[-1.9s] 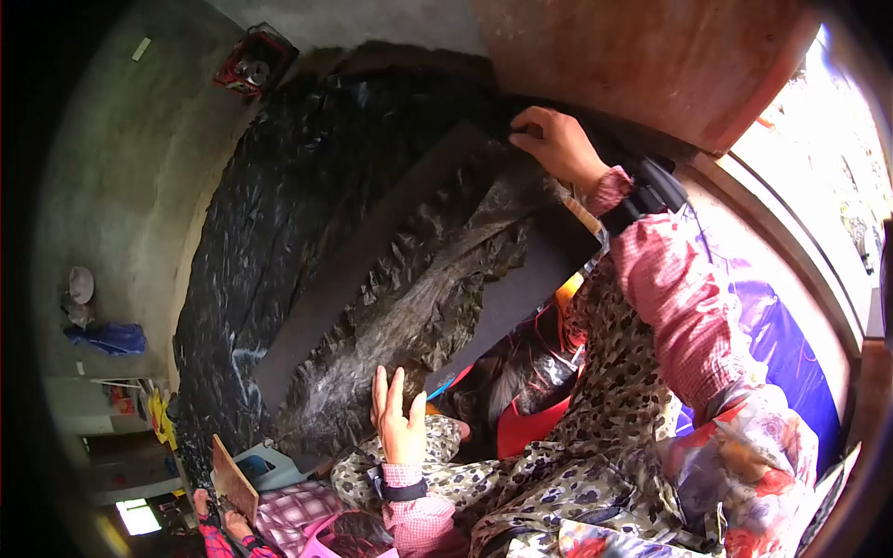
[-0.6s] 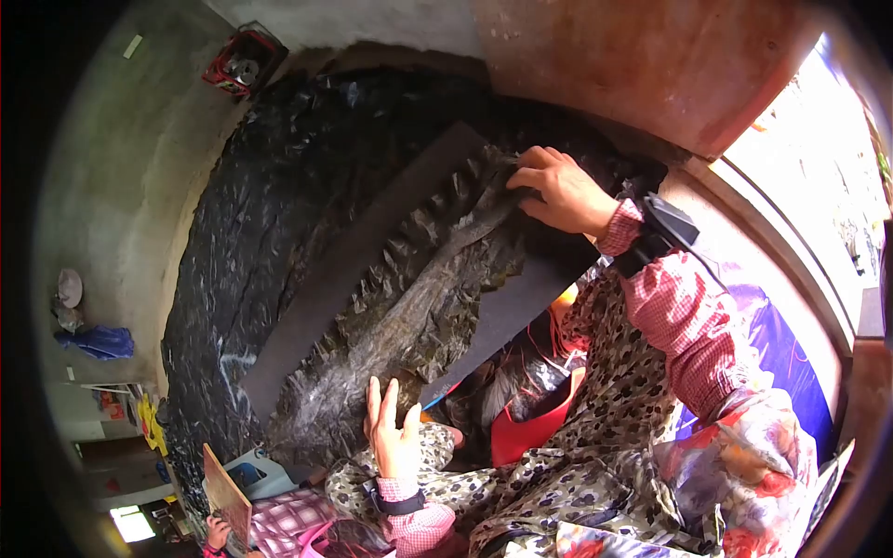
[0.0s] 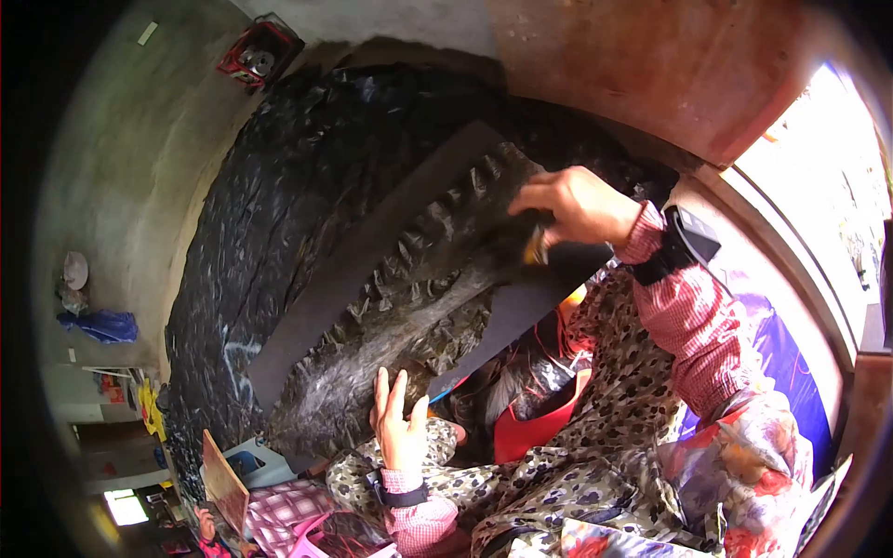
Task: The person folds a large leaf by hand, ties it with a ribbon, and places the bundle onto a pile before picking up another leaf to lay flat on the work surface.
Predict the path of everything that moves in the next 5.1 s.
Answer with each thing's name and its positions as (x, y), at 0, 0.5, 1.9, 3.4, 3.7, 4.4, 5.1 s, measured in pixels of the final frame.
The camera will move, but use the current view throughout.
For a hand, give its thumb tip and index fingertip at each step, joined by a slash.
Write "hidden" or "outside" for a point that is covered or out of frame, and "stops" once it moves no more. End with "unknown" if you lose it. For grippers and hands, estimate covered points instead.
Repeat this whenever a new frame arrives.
large dark green ruffled kelp leaf: (416, 310) (420, 307) (434, 301) (417, 323) (426, 313) (366, 371) (369, 364)
right hand: (536, 236)/(516, 206) (588, 194)/(571, 181) (563, 207)/(561, 192) (525, 235)/(516, 216) (515, 232)/(505, 208) (477, 228)/(464, 211) (452, 330)/(436, 318)

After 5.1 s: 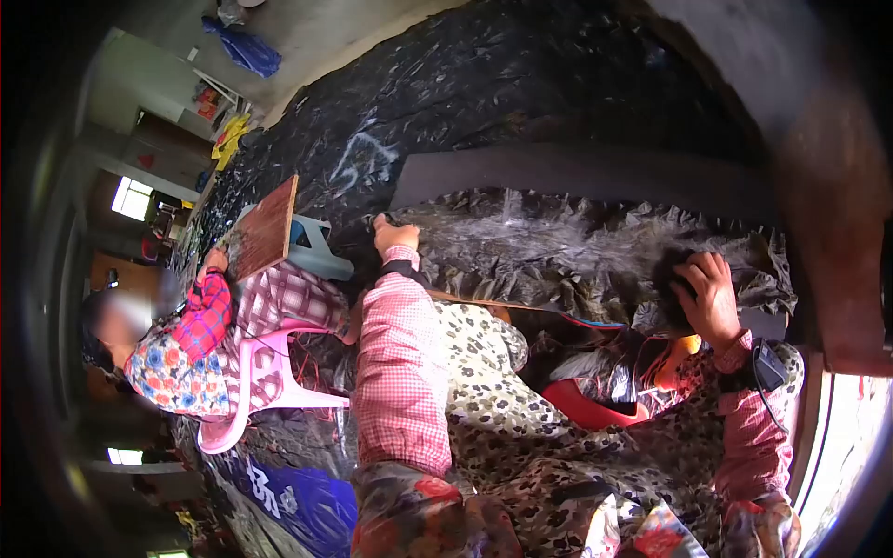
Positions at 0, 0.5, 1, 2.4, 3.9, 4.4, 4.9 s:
large dark green ruffled kelp leaf: (579, 251) (612, 252) (622, 264) (694, 273) (731, 271) stops
left hand: (417, 226)/(386, 216) (428, 240)/(415, 216) (517, 302)/(518, 293) (455, 393)/(459, 391) (718, 338)/(727, 319) stops
right hand: (680, 288)/(681, 270) (671, 299)/(674, 277) (710, 287)/(715, 282) (826, 278)/(820, 275) (808, 287)/(804, 278) (800, 280)/(795, 271) (808, 254)/(803, 250)

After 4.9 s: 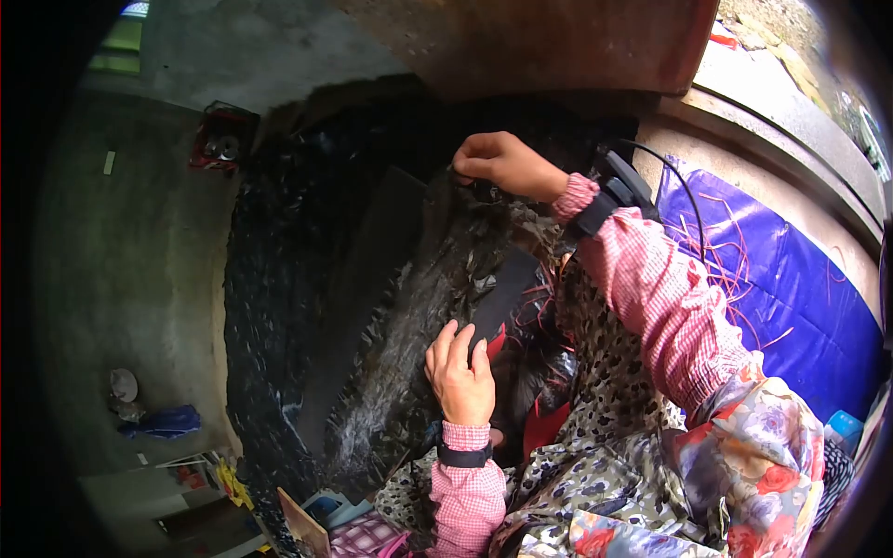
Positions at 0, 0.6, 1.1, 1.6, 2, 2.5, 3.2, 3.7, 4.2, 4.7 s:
large dark green ruffled kelp leaf: (412, 328) (406, 333) (405, 335) (405, 330) (406, 329) (420, 318) (413, 299) (403, 323) (409, 316) (407, 323)
left hand: (480, 346)/(469, 328) (470, 281)/(455, 259) (459, 274)/(460, 267) (463, 274)/(462, 264) (467, 277)/(467, 266) (496, 283)/(481, 271) (447, 304)/(442, 293) (463, 286)/(455, 273) (463, 295)/(460, 287) (474, 308)/(470, 298)
right hand: (458, 167)/(458, 166) (487, 193)/(479, 188) (479, 145)/(482, 149) (488, 206)/(479, 200) (469, 175)/(468, 176) (417, 261)/(421, 255) (474, 156)/(476, 153) (490, 191)/(478, 185) (469, 161)/(467, 158) (468, 197)/(469, 188)

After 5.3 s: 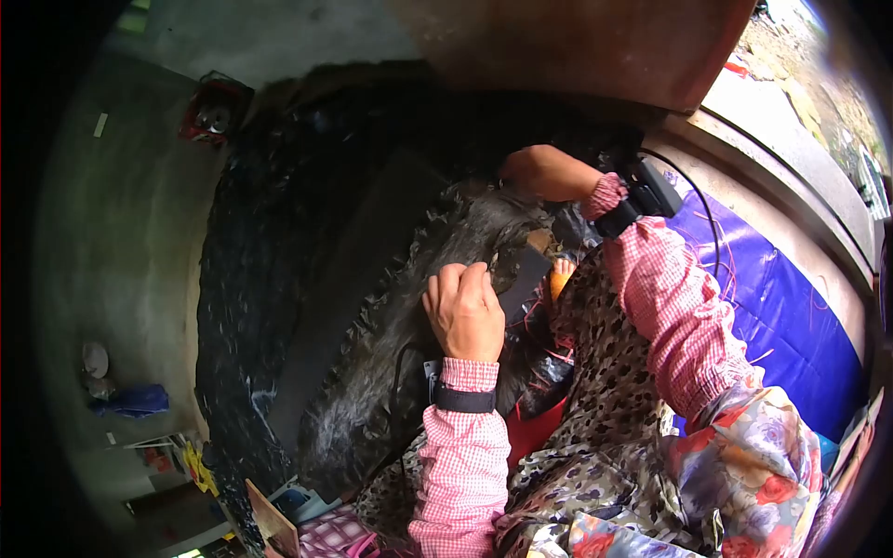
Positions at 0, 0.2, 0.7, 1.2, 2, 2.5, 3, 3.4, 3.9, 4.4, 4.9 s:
large dark green ruffled kelp leaf: (400, 318) (404, 319) (406, 320) (405, 325) (420, 311) (406, 334) (357, 394) (356, 409) (352, 412) (354, 413) (371, 388)
left hand: (488, 277)/(481, 266) (496, 274)/(489, 263) (500, 290)/(503, 279) (510, 293)/(509, 280) (517, 299)/(514, 286) (394, 397)/(388, 386) (389, 459)/(380, 451) (379, 472)/(374, 467) (344, 465)/(333, 455) (328, 485)/(319, 482) (325, 462)/(325, 469)
right hand: (511, 185)/(503, 179) (507, 188)/(498, 184) (506, 182)/(498, 180) (469, 202)/(465, 190) (505, 178)/(493, 173) (496, 168)/(495, 157) (414, 348)/(406, 342) (437, 419)/(408, 413) (427, 415)/(407, 410) (426, 421)/(397, 413) (431, 412)/(408, 408)

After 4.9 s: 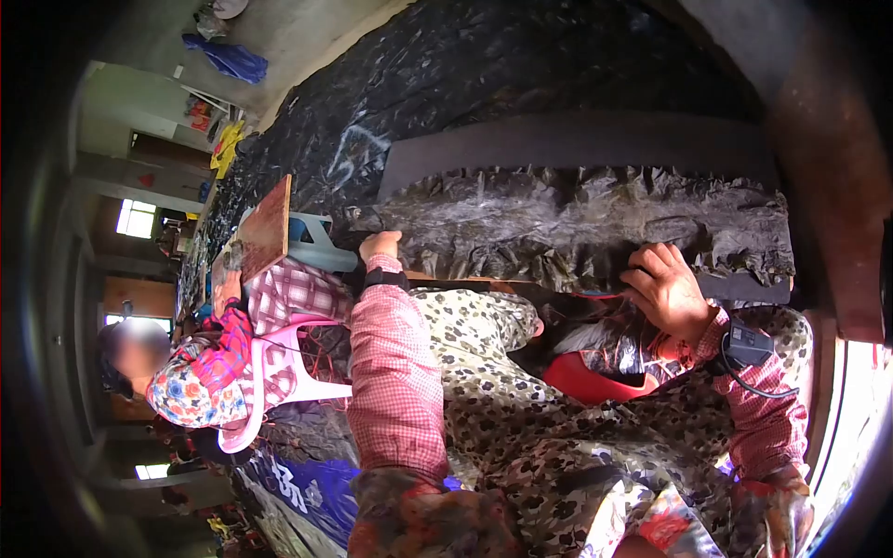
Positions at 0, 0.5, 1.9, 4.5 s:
left hand: (401, 231)/(388, 235) (395, 233)/(384, 237) (473, 250)/(476, 244) (476, 271)/(480, 267)

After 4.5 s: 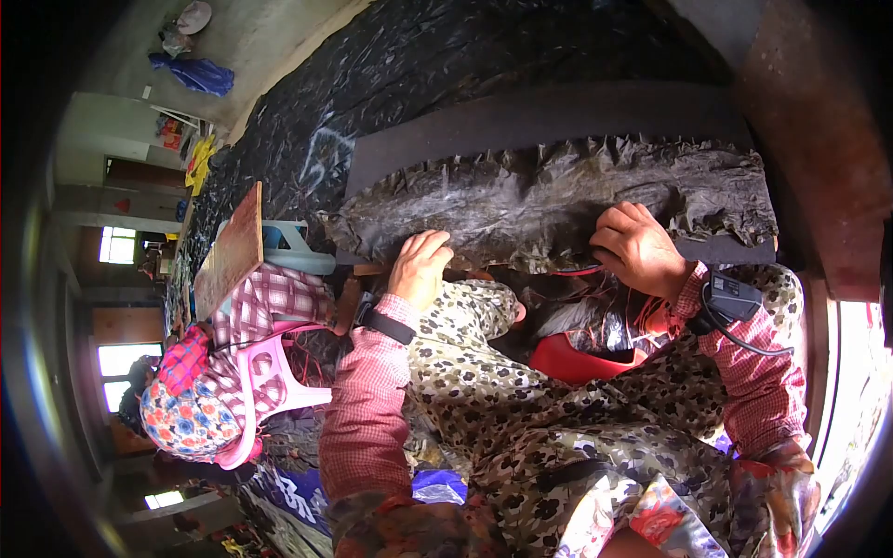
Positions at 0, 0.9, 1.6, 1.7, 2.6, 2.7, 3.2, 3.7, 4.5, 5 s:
large dark green ruffled kelp leaf: (539, 201) (551, 199) (552, 199) (551, 198) (551, 201) (545, 200) (550, 198) (559, 197) (592, 180) (610, 181)
left hand: (442, 259)/(446, 255) (500, 234)/(490, 232) (490, 250)/(493, 229) (487, 252)/(492, 225) (482, 258)/(488, 249) (481, 261)/(488, 251) (492, 171)/(493, 160) (451, 186)/(451, 177) (491, 280)/(488, 264) (488, 275)/(488, 265)
right hand: (602, 257)/(598, 244) (603, 262)/(599, 246) (609, 253)/(603, 239) (617, 240)/(613, 227) (611, 233)/(603, 213) (571, 259)/(554, 227) (544, 290)/(527, 257) (548, 288)/(527, 257) (732, 226)/(738, 219) (789, 225)/(742, 196)

